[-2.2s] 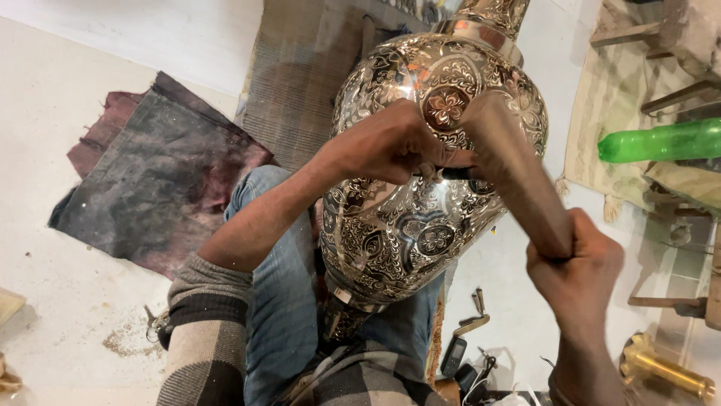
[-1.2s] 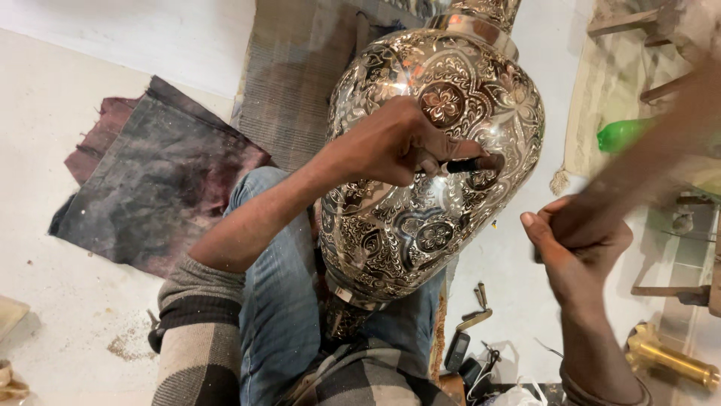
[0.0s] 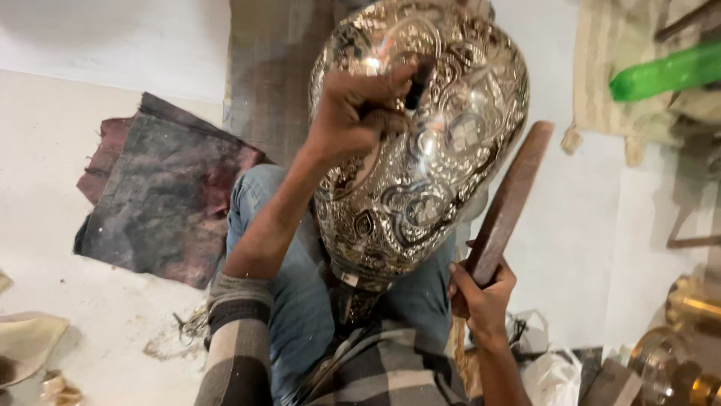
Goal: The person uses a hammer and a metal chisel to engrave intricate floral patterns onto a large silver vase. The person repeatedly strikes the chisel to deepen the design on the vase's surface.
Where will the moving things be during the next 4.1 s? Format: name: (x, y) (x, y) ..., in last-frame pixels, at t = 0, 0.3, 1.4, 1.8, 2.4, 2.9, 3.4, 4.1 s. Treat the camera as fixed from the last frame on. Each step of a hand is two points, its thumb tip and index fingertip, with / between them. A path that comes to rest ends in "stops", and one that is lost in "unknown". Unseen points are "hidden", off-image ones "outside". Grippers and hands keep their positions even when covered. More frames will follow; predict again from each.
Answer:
wooden mallet stick: (507, 209) (509, 199) (489, 105) (475, 96) (473, 92) (495, 96) (586, 80) (508, 82)
small dark metal chisel: (416, 89) (424, 117) (428, 120) (429, 121) (433, 122) (436, 124) (438, 102) (414, 81)
left hand: (395, 108)/(410, 87) (406, 111)/(426, 108) (410, 116)/(433, 108) (409, 122)/(434, 108) (410, 117)/(433, 118) (419, 117)/(442, 115) (419, 97)/(439, 101) (408, 86)/(425, 73)
right hand: (455, 264)/(468, 246) (463, 264)/(480, 246) (512, 184)/(530, 157) (504, 180)/(521, 155) (511, 175)/(535, 159) (513, 179)/(532, 156) (519, 168)/(534, 143) (495, 177)/(512, 151)

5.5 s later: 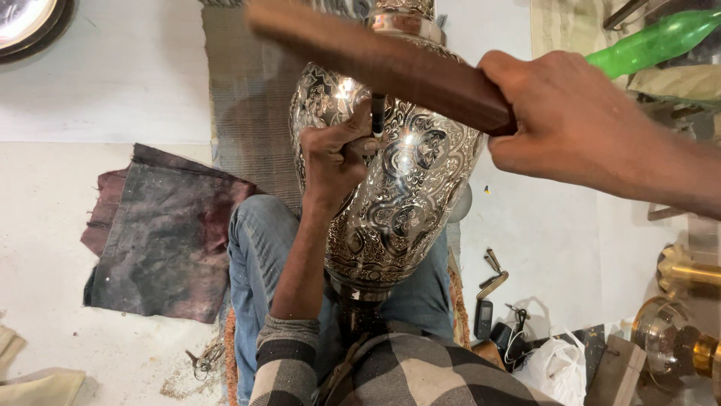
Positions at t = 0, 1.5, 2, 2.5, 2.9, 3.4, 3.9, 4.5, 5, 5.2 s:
wooden mallet stick: (389, 65) (452, 56) (430, 51) (425, 21) (396, 31) (394, 53) (371, 54) (318, 39) (352, 66) (347, 60)
small dark metal chisel: (377, 115) (399, 117) (389, 105) (383, 106) (387, 104) (348, 101) (362, 106) (365, 108) (370, 111) (371, 109)
left hand: (368, 130)/(377, 113) (368, 136)/(390, 130) (372, 127)/(385, 100) (371, 135)/(381, 119) (377, 130)/(388, 118) (367, 121)/(365, 95) stops
right hand: (500, 139)/(500, 106) (502, 141)/(510, 113) (528, 135)/(536, 109) (521, 94)/(508, 64) (488, 104)/(492, 71) (497, 115)/(488, 88) (505, 88)/(480, 48) (456, 98)/(443, 53) (470, 95)/(457, 48) (462, 92)/(445, 39)

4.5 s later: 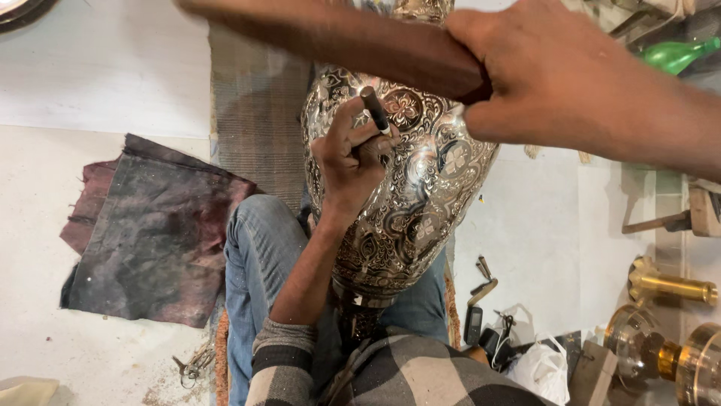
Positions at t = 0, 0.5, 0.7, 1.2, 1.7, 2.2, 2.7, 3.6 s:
wooden mallet stick: (344, 39) (372, 69) (368, 62) (357, 57) (367, 27) (386, 65) (449, 19) (379, 59)
right hand: (479, 109)/(469, 64) (491, 107)/(479, 60) (482, 103)/(469, 50) (487, 113)/(482, 73) (468, 101)/(469, 67) (504, 95)/(504, 64) (517, 85)/(501, 27) (490, 86)/(483, 52)

